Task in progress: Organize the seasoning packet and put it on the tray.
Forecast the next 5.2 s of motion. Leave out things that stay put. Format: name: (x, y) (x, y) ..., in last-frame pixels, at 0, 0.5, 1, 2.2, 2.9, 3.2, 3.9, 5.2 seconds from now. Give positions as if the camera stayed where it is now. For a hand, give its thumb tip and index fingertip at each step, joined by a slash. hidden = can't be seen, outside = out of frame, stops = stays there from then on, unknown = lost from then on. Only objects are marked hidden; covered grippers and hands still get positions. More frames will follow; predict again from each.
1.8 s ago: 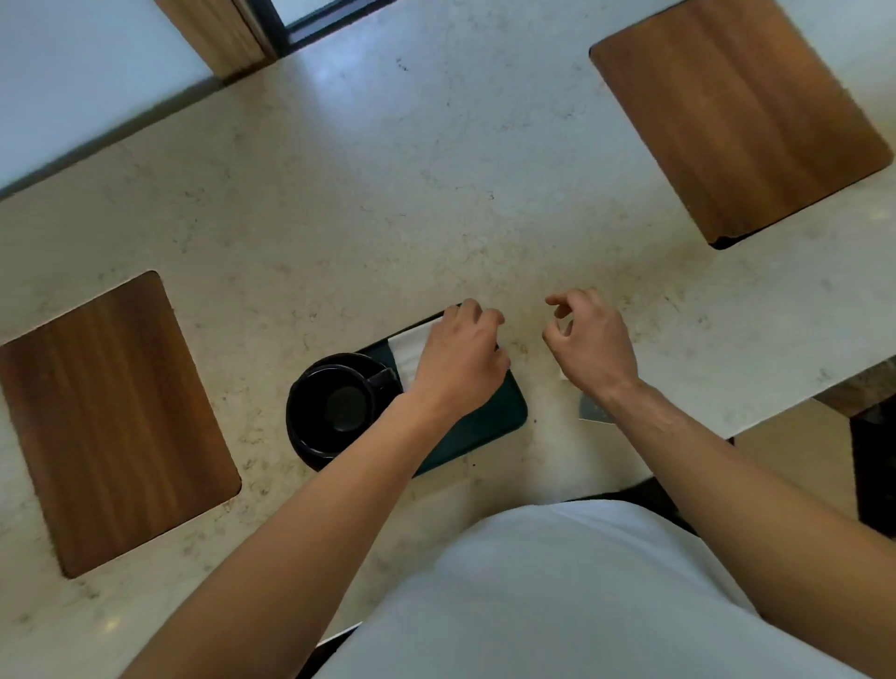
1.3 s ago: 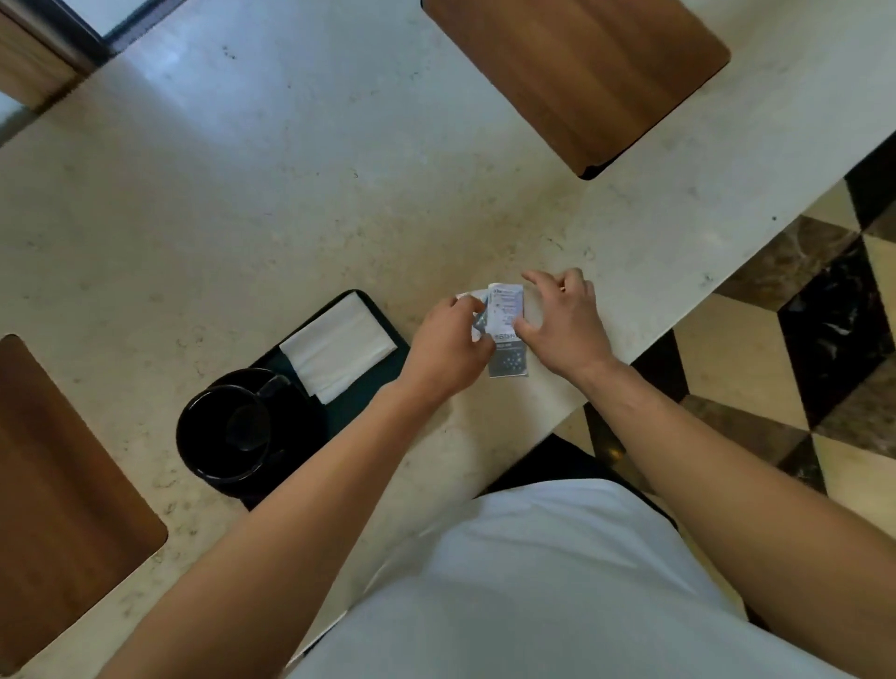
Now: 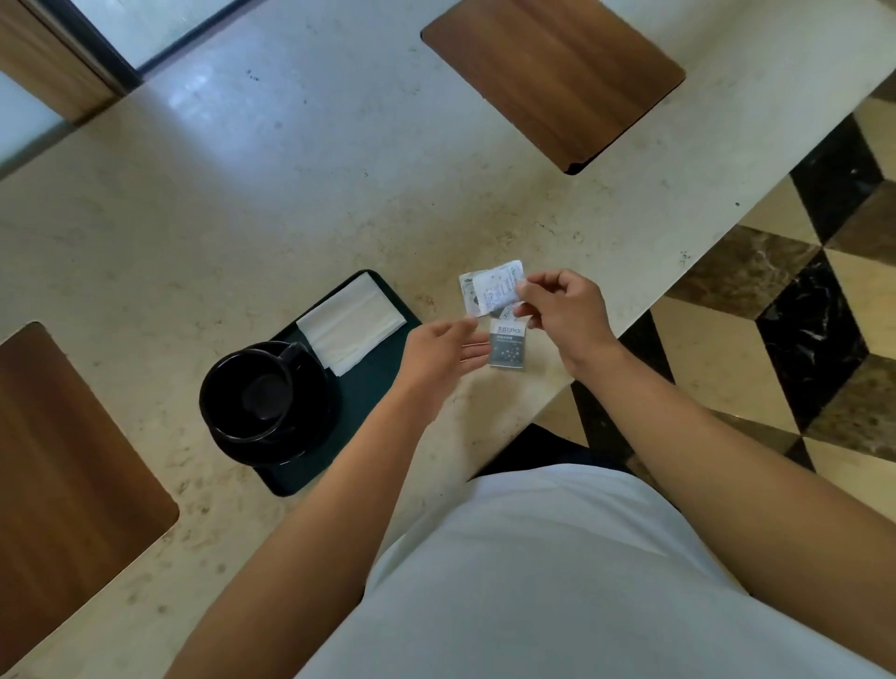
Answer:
grey and white seasoning packet: (498, 286) (447, 363) (445, 369) (468, 347) hidden hidden hidden hidden
grey and white seasoning packet: (507, 344) (507, 344) (507, 343) (481, 348) (456, 341) (452, 337) (441, 353) hidden
grey and white seasoning packet: (494, 296) (494, 296) (494, 296) (494, 296) (498, 296) (500, 298) (461, 310) (433, 343)
left hand: (470, 320)/(478, 330) (449, 340)/(472, 342) (441, 341)/(466, 348) (478, 320)/(498, 324) (453, 341)/(463, 326) (445, 327)/(459, 321) (434, 337)/(454, 331) (431, 336)/(433, 324)
right hand: (520, 289)/(524, 288) (468, 385)/(467, 376) (505, 353)/(518, 314) (482, 332)/(490, 324) (499, 312)/(499, 266) (502, 312)/(501, 277) (470, 316)/(470, 319) (466, 317)/(474, 319)

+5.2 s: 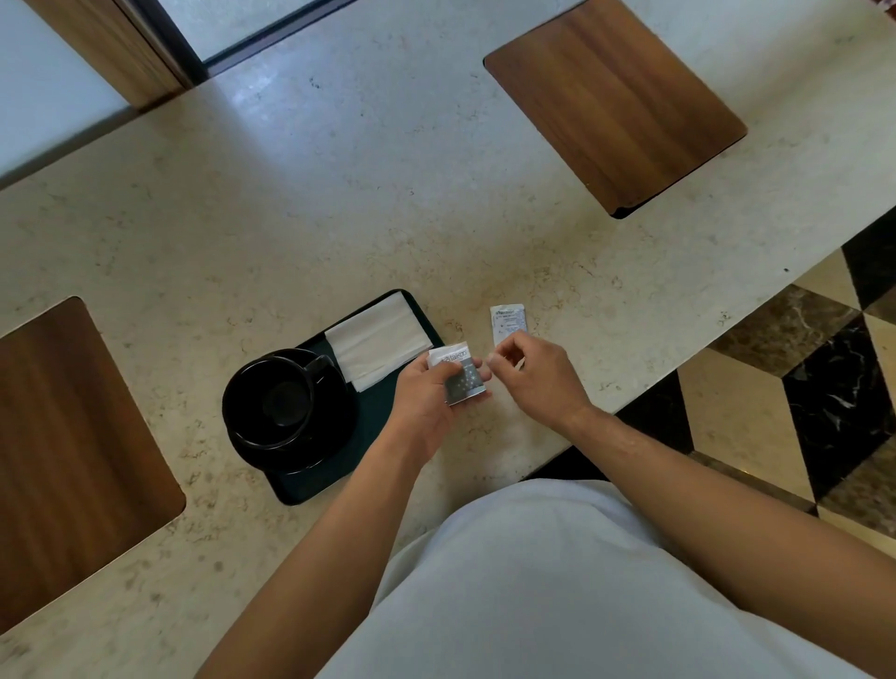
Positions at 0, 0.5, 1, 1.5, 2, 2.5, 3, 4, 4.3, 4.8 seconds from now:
grey and white seasoning packet: (456, 372) (449, 365) (445, 366) (440, 369) (446, 378) (419, 395) (396, 411) hidden hidden hidden
grey and white seasoning packet: (508, 323) (509, 327) (509, 328) (499, 332) (461, 351) (435, 384) (417, 395) (433, 372) stops
left hand: (456, 366)/(460, 353) (445, 356)/(445, 344) (439, 357)/(446, 348) (437, 355)/(447, 348) (438, 376)/(455, 354) (429, 388)/(442, 370) (394, 396)/(402, 383) (406, 391)/(401, 362) (410, 392)/(403, 361) (398, 399)/(386, 364)
right hand: (494, 352)/(502, 354) (504, 340)/(520, 302) (501, 334)/(532, 308) (504, 332)/(504, 336) (482, 363)/(466, 338) (452, 381)/(443, 368) (421, 388)/(418, 376) (437, 361)/(438, 359) (436, 361)/(442, 350) (442, 367)/(430, 345)

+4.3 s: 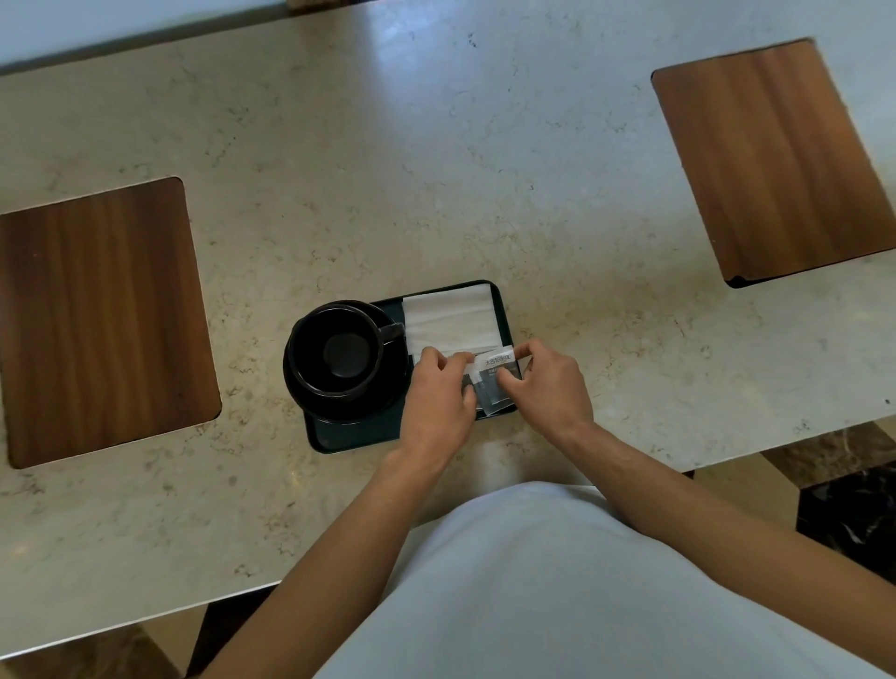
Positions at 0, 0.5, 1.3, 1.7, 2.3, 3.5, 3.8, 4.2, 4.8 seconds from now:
black cup: (336, 349) (336, 349) (336, 349) (336, 349) (342, 350) (347, 359) (345, 361) (347, 359) (354, 361)
left hand: (467, 387)/(469, 354) (454, 390)/(452, 350) (362, 397)/(368, 371) (278, 374)/(278, 354) (285, 366)/(291, 359) (285, 293)/(329, 324) (269, 304)/(316, 332) (276, 344)/(309, 366) (281, 428)/(308, 380)
right hand: (502, 366)/(510, 357) (506, 374)/(501, 348) (423, 345)/(415, 336) (397, 353)/(413, 324) (391, 367)/(404, 339) (378, 380)/(380, 370) (375, 371)/(377, 360) (379, 342)/(375, 340) (396, 326)/(365, 330)

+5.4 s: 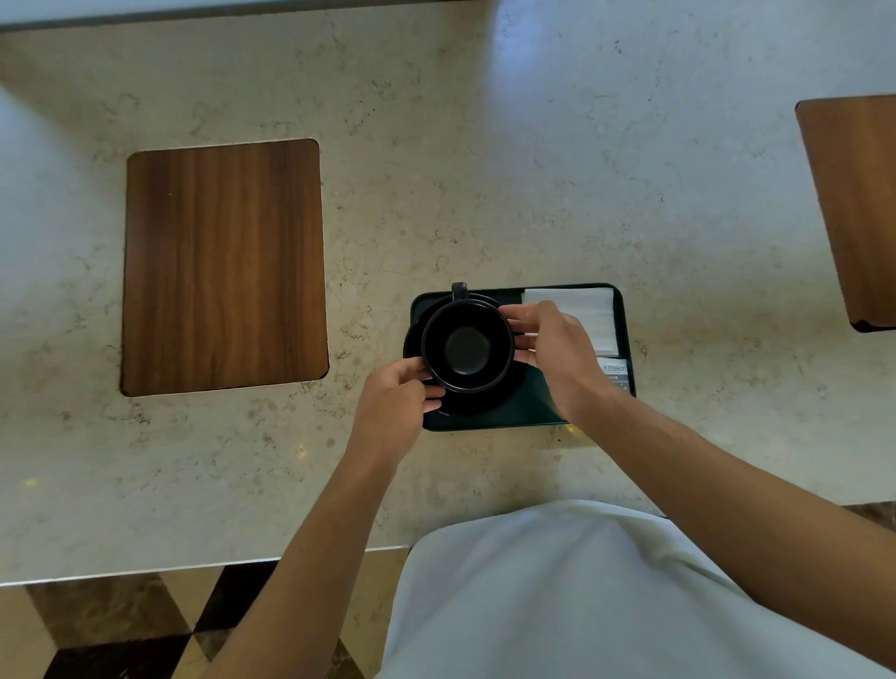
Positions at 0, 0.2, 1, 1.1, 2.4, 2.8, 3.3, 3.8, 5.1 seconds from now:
black cup: (466, 344) (466, 345) (447, 338) stops
left hand: (412, 396)/(436, 363) (409, 391)/(433, 362) (560, 301)/(555, 289) (562, 314)/(556, 301) (560, 337)/(565, 330) (582, 400)/(578, 375) (587, 405)/(577, 380) (587, 403)/(576, 374) (570, 401)/(567, 374)
right hand: (534, 315)/(496, 313) (531, 319)/(498, 315) (618, 331)/(611, 289) (614, 330)/(607, 289) (624, 340)/(619, 310) (602, 392)/(616, 363) (609, 396)/(615, 364) (610, 400)/(612, 364) (595, 407)/(606, 355)

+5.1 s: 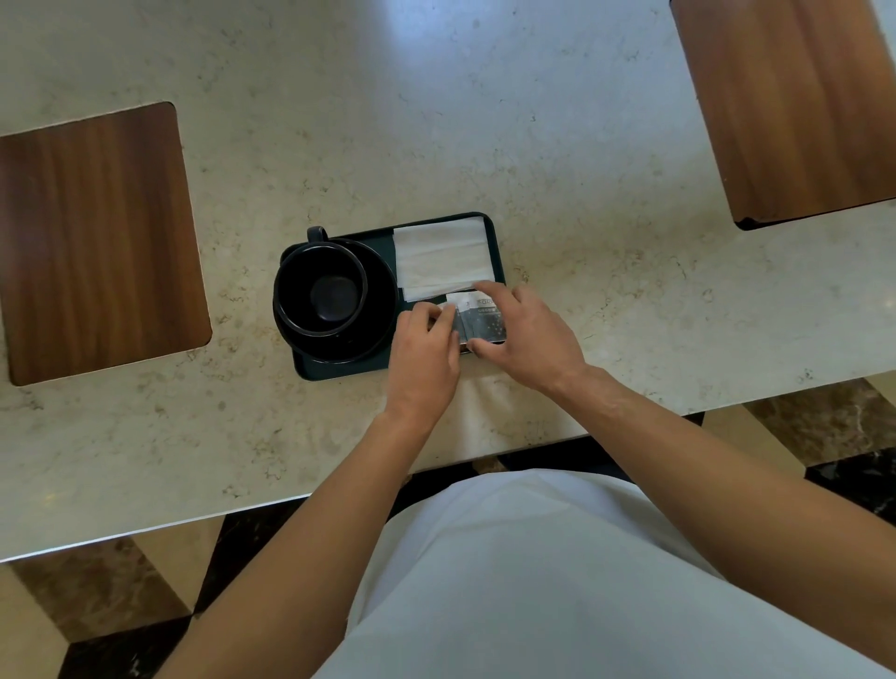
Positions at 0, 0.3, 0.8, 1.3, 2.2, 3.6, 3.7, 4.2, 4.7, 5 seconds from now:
grey and white seasoning packet: (482, 318) (479, 318) (478, 320) (479, 320) (486, 318) (455, 329) (453, 330) (441, 328) stops
left hand: (448, 335)/(443, 309) (447, 338)/(447, 317) (451, 339)/(447, 317) (438, 347)/(444, 328) (457, 330)/(460, 321) (440, 368)/(439, 334) (439, 369)/(438, 335) (427, 379)/(429, 348) (427, 385)/(428, 351) (428, 388)/(428, 352)
right hand: (471, 338)/(478, 285) (469, 333)/(472, 290) (469, 331)/(473, 289) (468, 332)/(472, 291) (493, 314)/(493, 289) (455, 338)/(449, 314) (451, 337)/(445, 315) (445, 332)/(432, 298) stops

